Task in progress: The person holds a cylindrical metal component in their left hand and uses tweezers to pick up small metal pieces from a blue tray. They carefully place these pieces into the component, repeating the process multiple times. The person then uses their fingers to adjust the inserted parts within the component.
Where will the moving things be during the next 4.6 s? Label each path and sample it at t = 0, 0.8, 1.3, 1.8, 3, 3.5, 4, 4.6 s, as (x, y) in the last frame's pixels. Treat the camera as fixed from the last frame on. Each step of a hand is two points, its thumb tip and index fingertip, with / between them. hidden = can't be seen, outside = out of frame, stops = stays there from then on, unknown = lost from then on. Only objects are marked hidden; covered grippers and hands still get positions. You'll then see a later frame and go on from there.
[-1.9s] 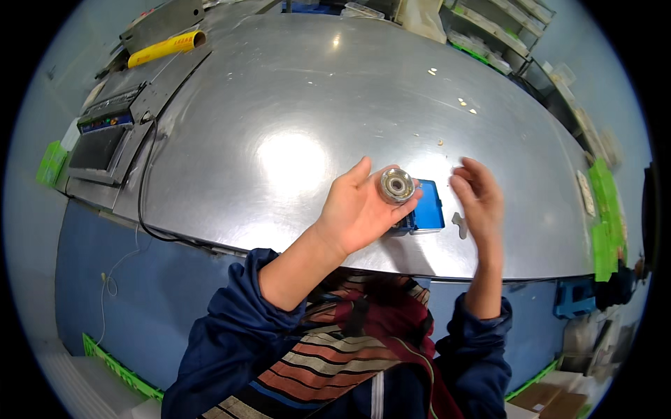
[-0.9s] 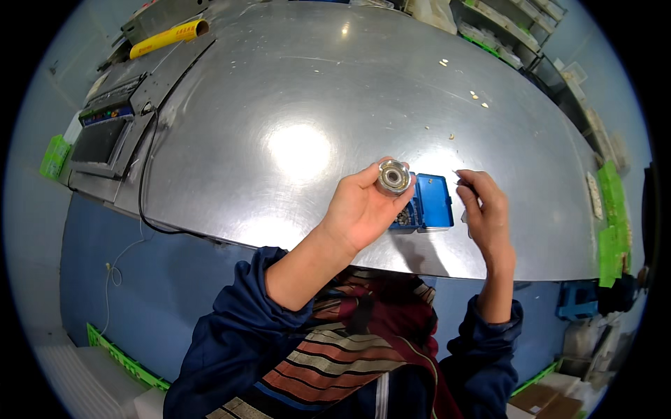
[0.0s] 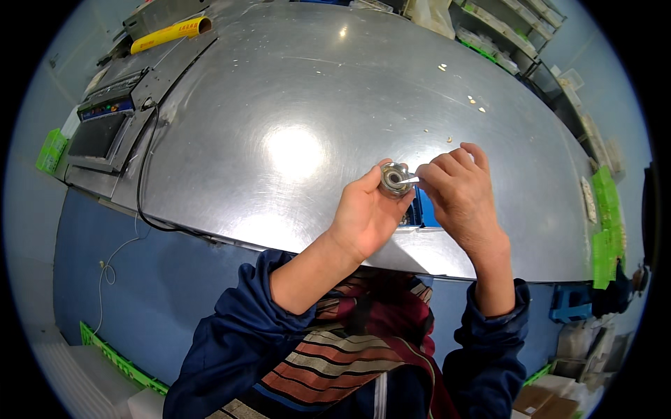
round metal type wheel: (395, 179) (396, 181) (393, 178) (391, 179) (378, 175) (375, 175) (362, 176) (359, 177)
metal tweezers: (412, 180) (409, 184) (408, 184) (403, 187) (384, 204) (394, 206) (409, 198) (411, 200)
left hand: (379, 162)/(395, 162) (382, 163)/(395, 163) (380, 161)/(392, 160) (377, 162)/(391, 161) (344, 161)/(376, 156) (342, 160)/(373, 156) (329, 163)/(361, 156) (327, 164)/(358, 157)
right hand: (429, 181)/(426, 175) (423, 183)/(417, 172) (423, 186)/(419, 177) (419, 186)/(417, 182) (389, 214)/(399, 227) (399, 213)/(408, 225) (413, 200)/(419, 211) (417, 200)/(423, 211)

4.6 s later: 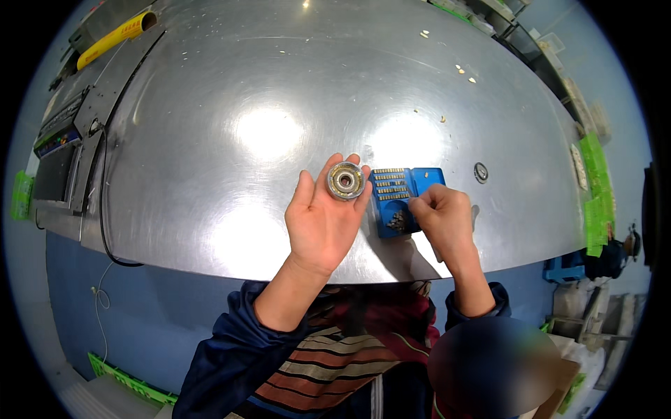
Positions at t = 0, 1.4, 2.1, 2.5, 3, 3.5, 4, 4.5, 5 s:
round metal type wheel: (345, 181) (345, 183) (344, 183) (351, 152) (347, 123) (336, 125) stops
metal tweezers: (407, 199) (400, 200) (424, 214) (417, 221) (417, 218) (414, 217) (410, 216) stops
left hand: (304, 171)/(341, 156) (304, 172)/(340, 158) (302, 172)/(341, 158) (304, 135)/(352, 125) (305, 105)/(352, 100) (297, 109)/(338, 104) (299, 113)/(337, 109) unknown
right hand: (415, 199)/(422, 212) (406, 201)/(413, 209) (429, 223)/(435, 235) (422, 233)/(426, 233) (422, 231)/(425, 232) unknown

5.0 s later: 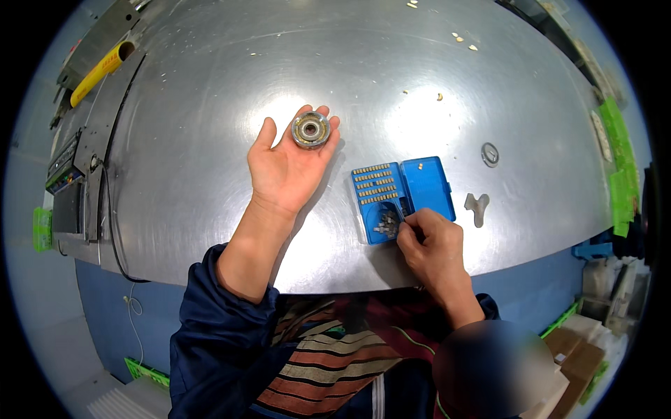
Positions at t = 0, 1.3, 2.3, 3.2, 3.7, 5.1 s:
metal tweezers: (399, 215) (389, 201) (390, 200) (387, 201) (389, 199) (459, 175)
right hand: (404, 225)/(410, 229) (395, 211)/(403, 216) (397, 210)/(402, 214) (394, 213)/(400, 218) (395, 210)/(402, 217) (462, 192)/(464, 196)

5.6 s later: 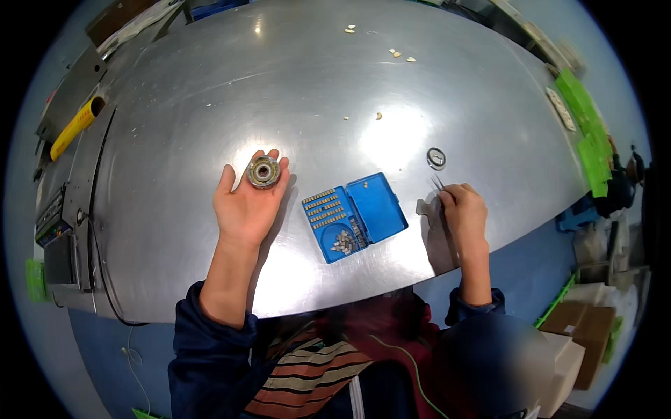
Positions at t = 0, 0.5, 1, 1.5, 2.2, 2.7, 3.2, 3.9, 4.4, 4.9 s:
metal tweezers: (439, 185) (422, 185) (360, 226) (359, 225) (359, 217) (358, 222) (352, 223) (352, 222) (349, 226) (346, 227)
right hand: (446, 192)/(446, 192) (428, 196)/(429, 195) (365, 236)/(371, 235) (362, 237)/(369, 237) (364, 227)/(371, 230) (362, 230)/(368, 233) (359, 232)/(366, 236) (362, 231)/(364, 231) (355, 233)/(362, 236) (352, 235)/(360, 239)

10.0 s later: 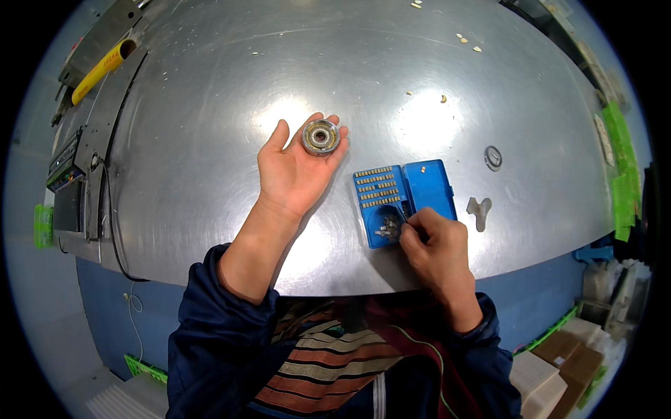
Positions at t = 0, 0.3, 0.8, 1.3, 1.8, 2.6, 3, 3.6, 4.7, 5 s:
metal tweezers: (403, 215) (401, 203) (396, 193) (388, 199) (385, 204) (404, 193) (407, 195) (401, 200) (391, 202) (392, 203)
right hand: (406, 227)/(413, 231) (407, 214)/(411, 217) (402, 203)/(408, 209) (396, 207)/(402, 213) (393, 214)/(398, 219) (411, 203)/(412, 207) (413, 206)/(415, 212) (412, 209)/(412, 212) (401, 213)/(404, 219) (401, 213)/(405, 218)

